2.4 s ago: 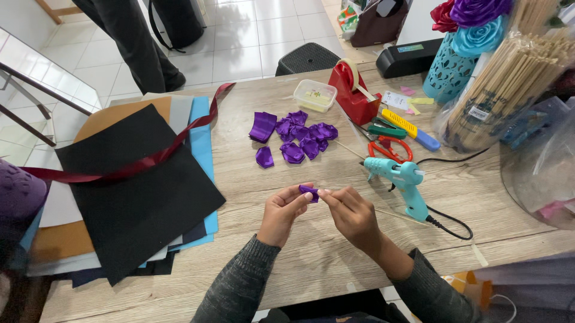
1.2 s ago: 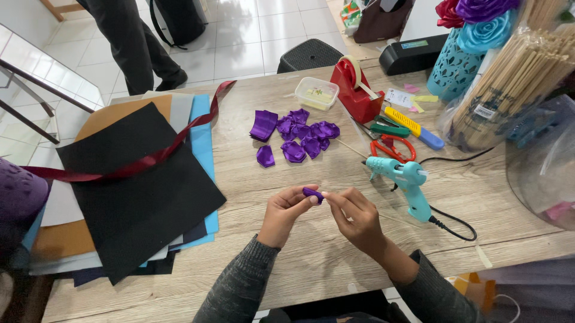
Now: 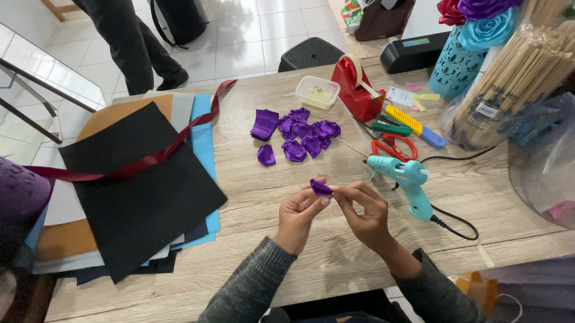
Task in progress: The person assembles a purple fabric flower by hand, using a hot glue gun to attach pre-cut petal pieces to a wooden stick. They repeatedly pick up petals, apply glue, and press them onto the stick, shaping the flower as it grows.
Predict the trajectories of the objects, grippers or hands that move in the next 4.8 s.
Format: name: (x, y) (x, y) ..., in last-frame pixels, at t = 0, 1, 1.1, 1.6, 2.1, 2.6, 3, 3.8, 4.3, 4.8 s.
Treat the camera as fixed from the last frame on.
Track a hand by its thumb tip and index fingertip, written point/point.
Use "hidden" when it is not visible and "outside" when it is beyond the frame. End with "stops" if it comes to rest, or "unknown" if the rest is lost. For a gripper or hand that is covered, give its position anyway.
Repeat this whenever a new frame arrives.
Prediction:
purple fabric flower on wooden stick: (322, 188) (301, 177) (305, 172) (301, 184) (296, 183) (293, 185) (292, 187) (302, 195) (303, 212) (301, 201)
left hand: (332, 200)/(327, 187) (307, 185)/(307, 185) (310, 189)/(310, 177) (312, 194)/(314, 183) (307, 189)/(313, 178) (305, 189)/(310, 182) (305, 190)/(311, 183) (319, 205)/(319, 183) (322, 224)/(321, 204) (319, 207)/(316, 198)
right hand: (333, 193)/(330, 187) (341, 218)/(338, 218) (342, 216)/(340, 219) (340, 224)/(345, 238) (340, 213)/(338, 210) (341, 212)/(336, 210) (340, 212)/(334, 207) (347, 214)/(337, 210) (348, 222)/(339, 226) (348, 215)/(339, 217)

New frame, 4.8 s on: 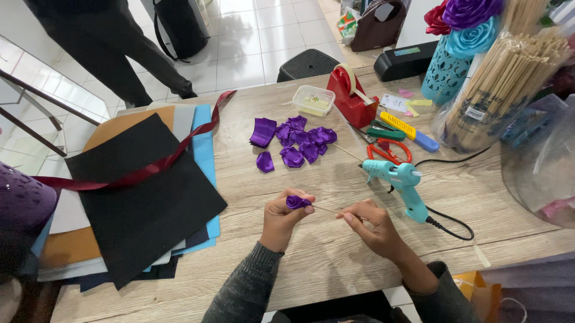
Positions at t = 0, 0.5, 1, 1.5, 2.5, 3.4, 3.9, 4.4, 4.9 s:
purple fabric flower on wooden stick: (298, 203) (305, 171) (318, 179) (317, 187) (318, 193) (310, 212) stops
turquoise hot glue gun: (400, 178) (400, 178) (400, 178) (400, 178) (400, 178) (400, 178) (390, 181) (369, 186) (367, 185)
purple satin petal: (309, 152) (309, 152) (309, 152) hidden hidden (330, 193) stops
left hand: (316, 209)/(313, 200) (317, 207)/(293, 171) (305, 179)/(290, 162) (294, 166)/(290, 161) (283, 144)/(282, 144) (319, 192)/(323, 183) (325, 196)/(328, 184) stops
right hand: (344, 215)/(335, 217) (353, 206)/(347, 205) (365, 205)/(360, 202) (365, 211)/(363, 208) (368, 213)/(365, 209) (385, 208)/(402, 217) (370, 198)/(376, 192) (359, 201)/(371, 208) (358, 202)/(375, 207)

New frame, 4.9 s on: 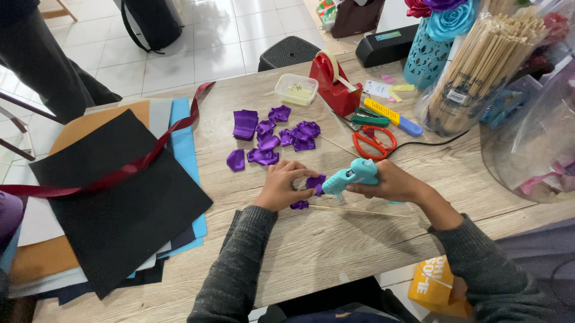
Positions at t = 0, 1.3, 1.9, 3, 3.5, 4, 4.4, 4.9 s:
purple fabric flower on wooden stick: (300, 205) (300, 205) (300, 205) (322, 177) (315, 180) (306, 185) stops
turquoise hot glue gun: (357, 174) (378, 160) stops
purple satin petal: (315, 184) (312, 184) (304, 180) (308, 180) (307, 184) (302, 187) stops
left hand: (315, 192)/(317, 175) (306, 182)/(313, 170) (299, 180)/(298, 166) (302, 180)/(299, 163) (304, 180)/(302, 173) (295, 181)/(296, 177) stops
right hand: (348, 192)/(365, 196) (365, 170)/(388, 172) (347, 218)/(345, 215) (375, 199)/(368, 195) (365, 204)/(362, 199) (355, 198)/(351, 196) stops

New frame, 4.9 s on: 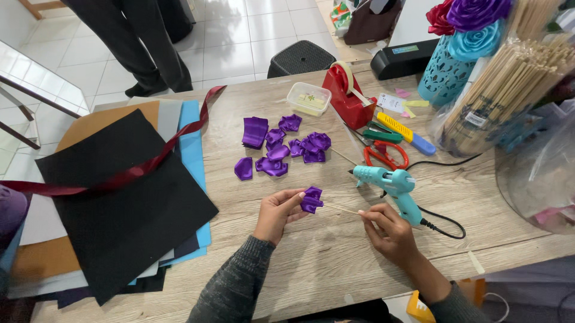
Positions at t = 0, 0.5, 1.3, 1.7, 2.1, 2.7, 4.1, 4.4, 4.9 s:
left hand: (305, 194)/(305, 191) (304, 193)/(306, 192) (299, 190)/(310, 191) (299, 188)/(310, 190) (301, 190)/(311, 190) (291, 185)/(309, 190) (295, 196)/(312, 191) (310, 211)/(315, 199) (314, 206)/(316, 199)

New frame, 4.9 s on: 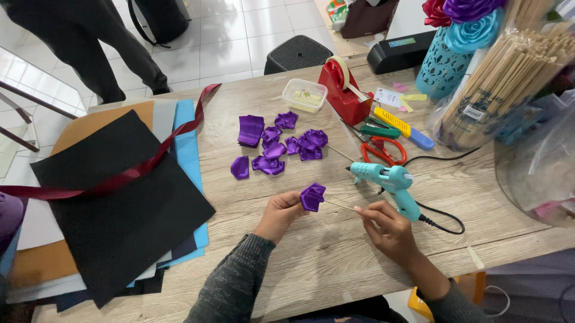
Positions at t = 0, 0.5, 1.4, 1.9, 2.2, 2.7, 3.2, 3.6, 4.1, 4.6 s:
left hand: (310, 204)/(312, 197) (313, 202)/(314, 195) (317, 205)/(313, 194) (318, 203)/(311, 193) (319, 200)/(312, 193) (317, 198)/(314, 189) stops
right hand: (363, 215)/(354, 210) (360, 217)/(352, 214) (360, 216)/(352, 213) (358, 215)/(348, 214) (358, 216)/(349, 214) (360, 213)/(353, 210) (328, 203)/(320, 182) (328, 201)/(319, 189) (328, 200)/(316, 191) (330, 201)/(316, 196)

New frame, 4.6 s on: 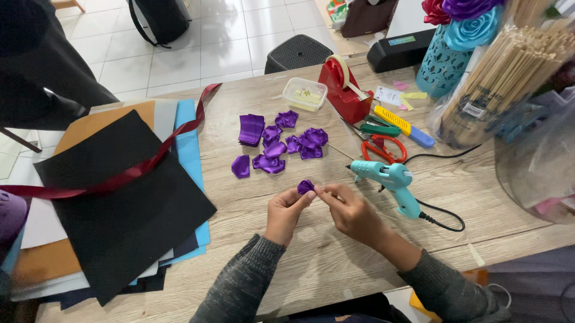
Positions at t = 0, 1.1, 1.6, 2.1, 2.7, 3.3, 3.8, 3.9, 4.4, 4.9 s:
purple fabric flower on wooden stick: (306, 188) (299, 185) (301, 185) (303, 185) (302, 186) (320, 188) stops
purple satin petal: (311, 153) (311, 153) (311, 153) (311, 153) (311, 153) (311, 153) (315, 151) (314, 149) (287, 152) (291, 178)
left hand: (318, 192)/(313, 187) (309, 190)/(293, 173) (314, 192)/(299, 171) (316, 192)/(316, 185) (314, 189)/(313, 181) (297, 166)/(304, 152) (320, 159)/(321, 151) (320, 153)/(317, 148) (287, 155)/(287, 139) (290, 186)/(289, 172)
right hand: (331, 198)/(317, 193) (336, 198)/(331, 195) (339, 196)/(332, 194) (340, 196)/(333, 194) (338, 197)/(332, 196) (356, 205)/(348, 203) (358, 210)/(351, 203) (359, 208)/(352, 203) (392, 199)/(393, 198) (376, 189)/(393, 182)

